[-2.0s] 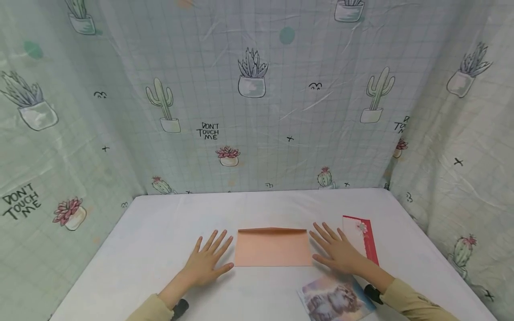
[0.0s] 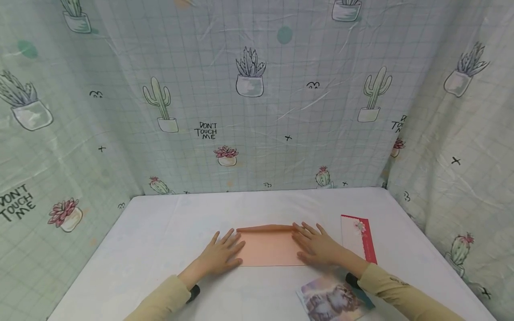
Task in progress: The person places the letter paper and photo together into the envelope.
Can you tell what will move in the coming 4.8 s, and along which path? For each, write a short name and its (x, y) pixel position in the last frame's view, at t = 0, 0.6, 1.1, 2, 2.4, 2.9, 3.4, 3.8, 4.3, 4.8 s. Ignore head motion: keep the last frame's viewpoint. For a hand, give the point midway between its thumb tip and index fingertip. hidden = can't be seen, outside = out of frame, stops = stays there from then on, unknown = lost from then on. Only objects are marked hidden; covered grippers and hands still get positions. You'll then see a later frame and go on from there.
right hand: (294, 245) (293, 241) (292, 238) (290, 237) (290, 237) (296, 238) (316, 256) (327, 273) (328, 279) (327, 281)

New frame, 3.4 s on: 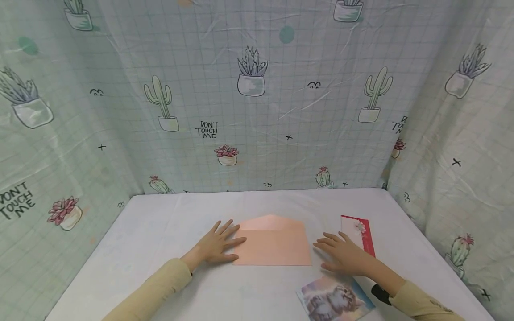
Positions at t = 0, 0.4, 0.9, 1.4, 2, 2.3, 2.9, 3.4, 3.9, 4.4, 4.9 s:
kitten photo: (335, 299) (335, 299) (335, 299) (334, 298) (335, 296) (334, 296) (331, 282) (334, 274) (316, 249) (307, 224) (309, 215)
right hand: (317, 257) (329, 274) (330, 280) (329, 282) (332, 283) (334, 275) (334, 246) (336, 236) (330, 225) (328, 210) (330, 200)

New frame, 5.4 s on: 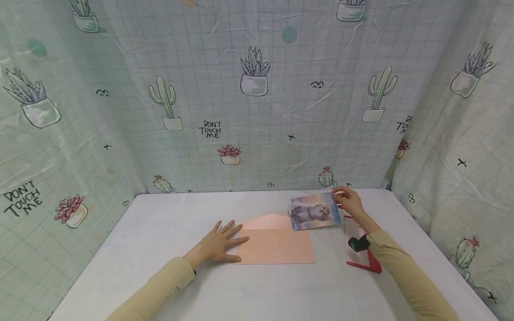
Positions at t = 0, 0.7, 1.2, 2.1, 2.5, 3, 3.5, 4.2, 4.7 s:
kitten photo: (314, 211) (308, 213) (303, 215) (294, 220) (288, 219) (279, 222) (275, 224) stops
right hand: (332, 194) (322, 192) (316, 196) (305, 200) (301, 200) (294, 203) (290, 208) (293, 214) (294, 218)

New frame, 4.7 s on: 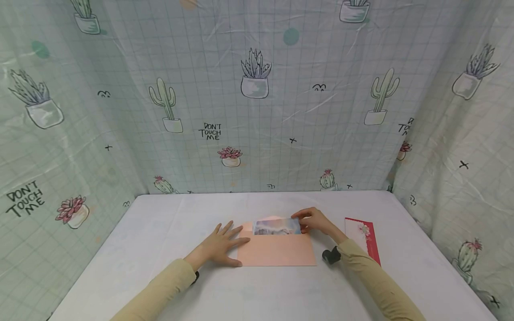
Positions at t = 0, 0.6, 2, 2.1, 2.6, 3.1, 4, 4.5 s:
kitten photo: (277, 228) (274, 229) (269, 229) stops
right hand: (295, 221) (291, 224) (273, 226) (272, 226) (273, 228) (272, 233) (272, 240) (274, 242)

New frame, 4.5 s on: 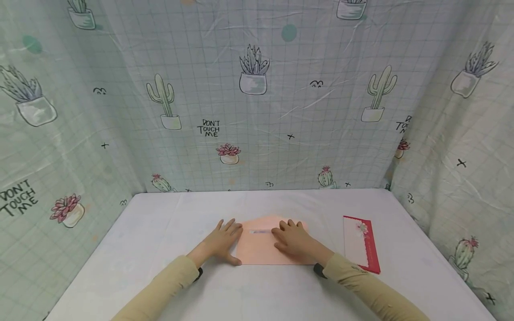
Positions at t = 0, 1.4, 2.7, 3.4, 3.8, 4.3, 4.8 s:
right hand: (272, 240) (339, 243) (354, 226) stops

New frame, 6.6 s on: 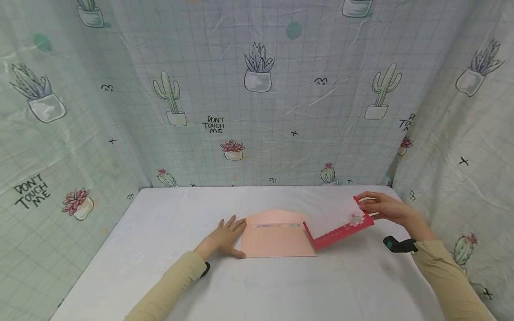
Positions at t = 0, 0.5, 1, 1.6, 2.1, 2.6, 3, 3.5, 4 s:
red-bordered letter paper: (338, 222) (314, 217) (315, 214) (322, 206) (320, 210) (320, 206) (319, 206) (318, 209) (310, 212)
right hand: (357, 204) (337, 206) (339, 203) (346, 195) (341, 198) (344, 194) (342, 195) (340, 196) (330, 199)

